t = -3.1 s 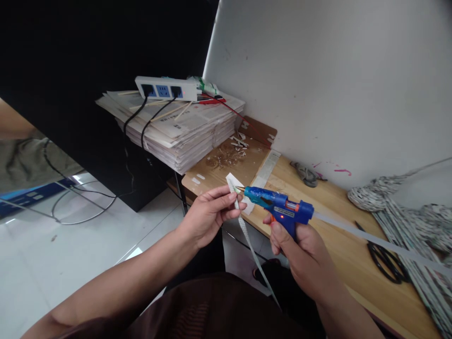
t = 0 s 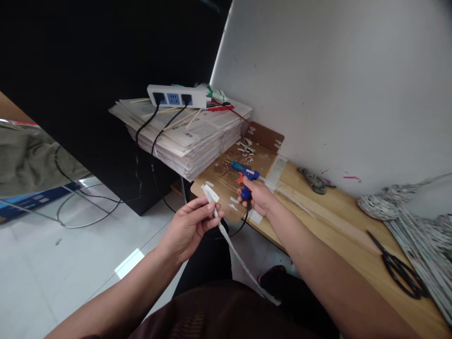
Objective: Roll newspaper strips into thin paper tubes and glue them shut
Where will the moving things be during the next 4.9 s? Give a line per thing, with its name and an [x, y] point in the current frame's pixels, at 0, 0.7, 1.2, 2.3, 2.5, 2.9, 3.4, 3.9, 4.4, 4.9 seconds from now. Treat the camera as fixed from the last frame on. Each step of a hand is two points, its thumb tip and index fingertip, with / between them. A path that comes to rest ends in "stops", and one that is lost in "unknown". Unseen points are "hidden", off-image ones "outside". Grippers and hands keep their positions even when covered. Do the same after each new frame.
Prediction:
thin rolled paper tube: [234, 250] [237, 246] [272, 249] [325, 295] [324, 306] [320, 298] [315, 297] [314, 299] [306, 289] [313, 292]
left hand: [214, 205]/[214, 201] [222, 205]/[221, 201] [248, 200]/[246, 198] [272, 220]/[266, 219] [271, 222]/[265, 222] [272, 226]/[267, 222] [276, 231]/[267, 227] [273, 230]/[265, 229] [280, 234]/[278, 224] [290, 232]/[284, 224]
right hand: [243, 177]/[240, 183] [236, 187]/[237, 184] [249, 219]/[253, 207] [281, 237]/[276, 245] [276, 240]/[271, 245] [279, 232]/[274, 247] [278, 237]/[272, 250] [274, 237]/[265, 256] [284, 238]/[277, 256] [289, 244]/[278, 259]

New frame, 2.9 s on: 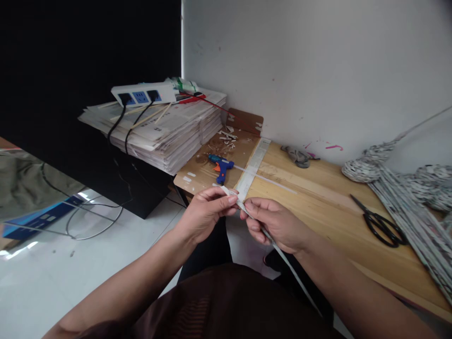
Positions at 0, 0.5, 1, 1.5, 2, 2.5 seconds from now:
thin rolled paper tube: [279, 251] [276, 252] [276, 254] [271, 247] [279, 249] [287, 248]
left hand: [237, 198]/[235, 196] [240, 201]/[234, 200] [239, 202]/[234, 203] [246, 204]/[248, 198] [256, 202]/[254, 196] [267, 205]/[258, 201]
right hand: [244, 202]/[244, 217] [244, 207]/[242, 220] [241, 208]/[237, 226] [251, 208]/[247, 224] [257, 213]/[250, 228] [274, 221]/[265, 242]

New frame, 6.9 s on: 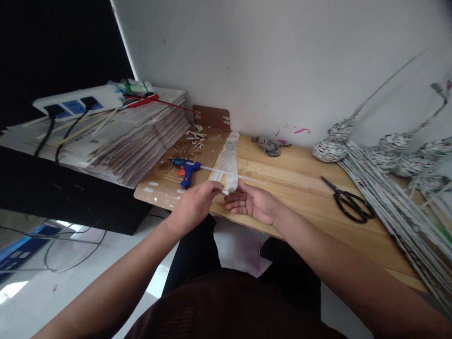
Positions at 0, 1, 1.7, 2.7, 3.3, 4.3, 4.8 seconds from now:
long newspaper strip: [231, 169] [258, 245] [282, 201] [259, 175] [249, 204] [292, 225] [291, 221]
left hand: [217, 193]/[222, 190] [271, 187]/[269, 189] [274, 139]/[271, 141] [265, 136]/[266, 134] [268, 143]/[272, 141] [273, 148]/[273, 150] [294, 145]/[289, 160]
right hand: [238, 182]/[228, 193] [255, 238]/[266, 242] [279, 176]/[288, 183] [266, 148]/[264, 155] [255, 188]/[258, 197] [265, 160]/[265, 163] [280, 152]/[275, 160]

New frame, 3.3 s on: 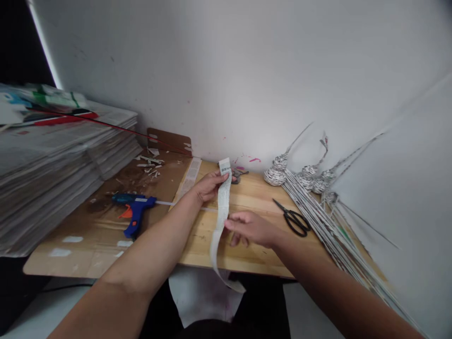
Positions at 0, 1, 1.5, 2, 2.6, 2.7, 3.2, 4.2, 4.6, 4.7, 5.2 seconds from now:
long newspaper strip: [216, 240] [258, 253] [260, 251] [239, 245] [245, 241] [243, 238] [240, 234] stops
left hand: [230, 175]/[233, 172] [235, 179]/[234, 179] [254, 182]/[251, 195] [237, 307]/[230, 310] [244, 227]/[242, 246] [237, 206]/[240, 208] [235, 176]/[234, 172] [226, 182]/[225, 180] [227, 190]/[227, 191] [227, 189]/[227, 190] [222, 246]/[217, 247]
right hand: [222, 223]/[225, 232] [229, 190]/[229, 192] [241, 182]/[236, 189] [243, 181]/[236, 186] [249, 180]/[238, 184] [252, 179]/[243, 182] [249, 179]/[241, 183] stops

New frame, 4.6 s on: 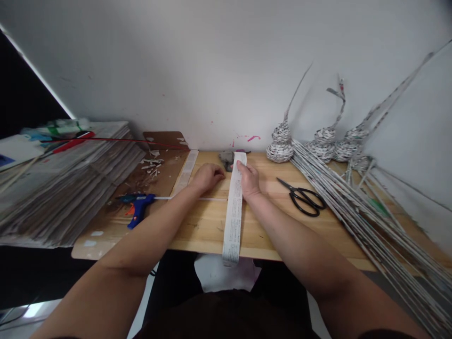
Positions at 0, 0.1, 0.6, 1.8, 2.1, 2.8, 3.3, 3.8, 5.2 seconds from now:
blue hot glue gun: [140, 202] [140, 202] [140, 202] [140, 202] [140, 202] [140, 202] [140, 202] [138, 205] [130, 201]
left hand: [223, 176]/[224, 177] [223, 176]/[224, 177] [207, 234]/[204, 234] [205, 218]/[206, 221] [197, 285]/[208, 285] [213, 280]/[197, 291] [208, 186]/[216, 183] [142, 217]/[131, 207] [203, 166]/[211, 172]
right hand: [237, 161]/[232, 167] [237, 161]/[232, 167] [235, 162]/[231, 168] [232, 164]/[229, 170] [230, 165]/[229, 171] [228, 168]/[227, 173] [228, 168]/[227, 172] [224, 170]/[226, 175] [221, 172]/[219, 178]

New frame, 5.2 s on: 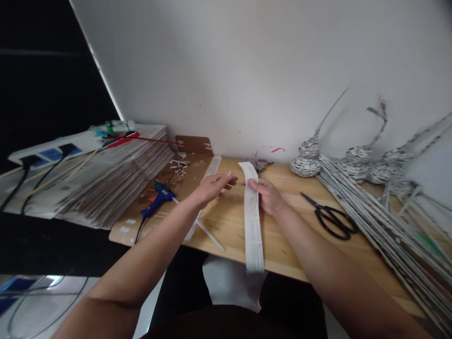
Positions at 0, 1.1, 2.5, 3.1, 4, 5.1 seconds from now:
long newspaper strip: [253, 230] [250, 229] [250, 232] [244, 229] [240, 226] [237, 224]
left hand: [233, 173]/[238, 179] [254, 181]/[257, 182] stops
right hand: [249, 180]/[245, 185] [249, 171]/[251, 168] [252, 172]/[247, 171] [252, 174]/[249, 178] stops

